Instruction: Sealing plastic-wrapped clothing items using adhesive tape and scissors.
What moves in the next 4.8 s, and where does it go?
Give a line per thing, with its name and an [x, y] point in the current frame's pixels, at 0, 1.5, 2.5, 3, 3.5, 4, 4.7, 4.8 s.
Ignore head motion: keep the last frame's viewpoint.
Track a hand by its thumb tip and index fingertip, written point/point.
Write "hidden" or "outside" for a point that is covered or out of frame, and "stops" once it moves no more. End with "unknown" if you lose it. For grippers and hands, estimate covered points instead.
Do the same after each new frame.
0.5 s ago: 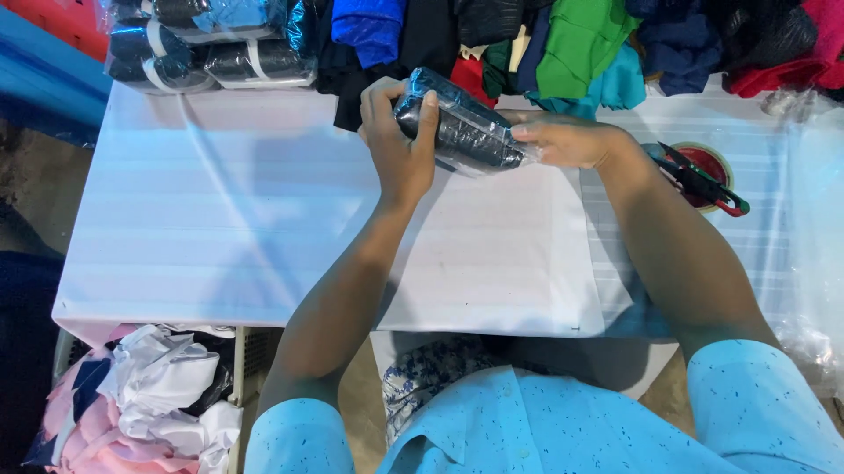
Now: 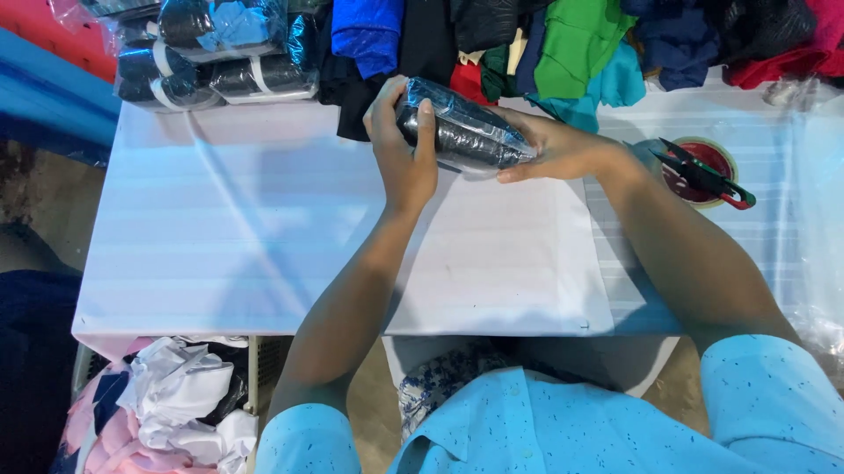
plastic-wrapped black clothing roll: [464, 129] [475, 146] [477, 153] [502, 151] [459, 153] [445, 113] stops
clear tape roll with red core: [695, 172] [695, 172] [695, 172] [684, 168] [606, 165] [540, 137] [534, 118] [534, 124]
black thread snips: [704, 174] [704, 174] [704, 174] [709, 159] [676, 146] [614, 109] [623, 43] [622, 44]
left hand: [423, 106]/[406, 82] [450, 120]/[460, 90] [468, 118]/[474, 107] [483, 125]/[481, 100] [457, 118]/[453, 86] [552, 154]/[538, 63] [551, 105]/[534, 18] [545, 104]/[537, 18]
right hand: [500, 178]/[477, 109] [485, 99]/[472, 83] [503, 113]/[515, 121] [643, 208]/[727, 155] [610, 204]/[642, 130] [591, 132]/[578, 94] [551, 59]/[573, 60] [549, 60]/[575, 58]

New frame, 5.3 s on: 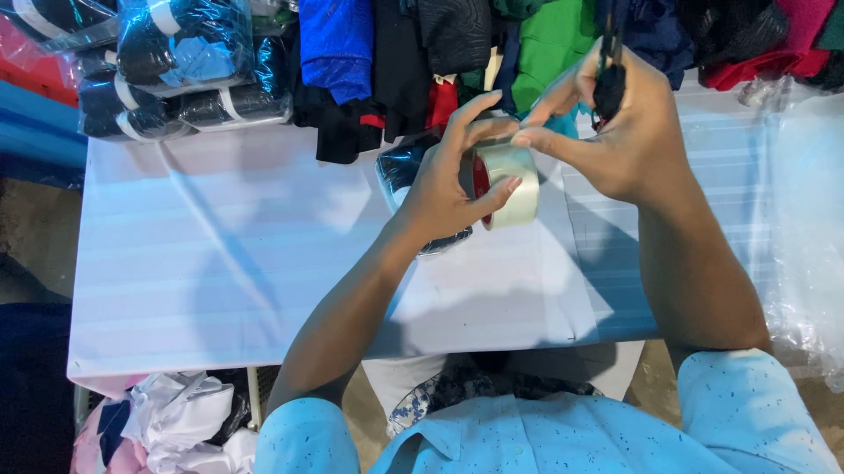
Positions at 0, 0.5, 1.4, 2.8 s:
clear tape roll with red core: [506, 186] [500, 193] [498, 199] [490, 191]
black thread snips: [609, 76] [579, 90] [579, 65] [565, 150]
left hand: [519, 182]/[494, 98] [520, 190]/[482, 84] [518, 211]/[492, 104] [509, 199]/[504, 133]
right hand: [514, 137]/[588, 111] [497, 125]/[570, 110] [507, 145]/[561, 80] [558, 156]/[573, 172]

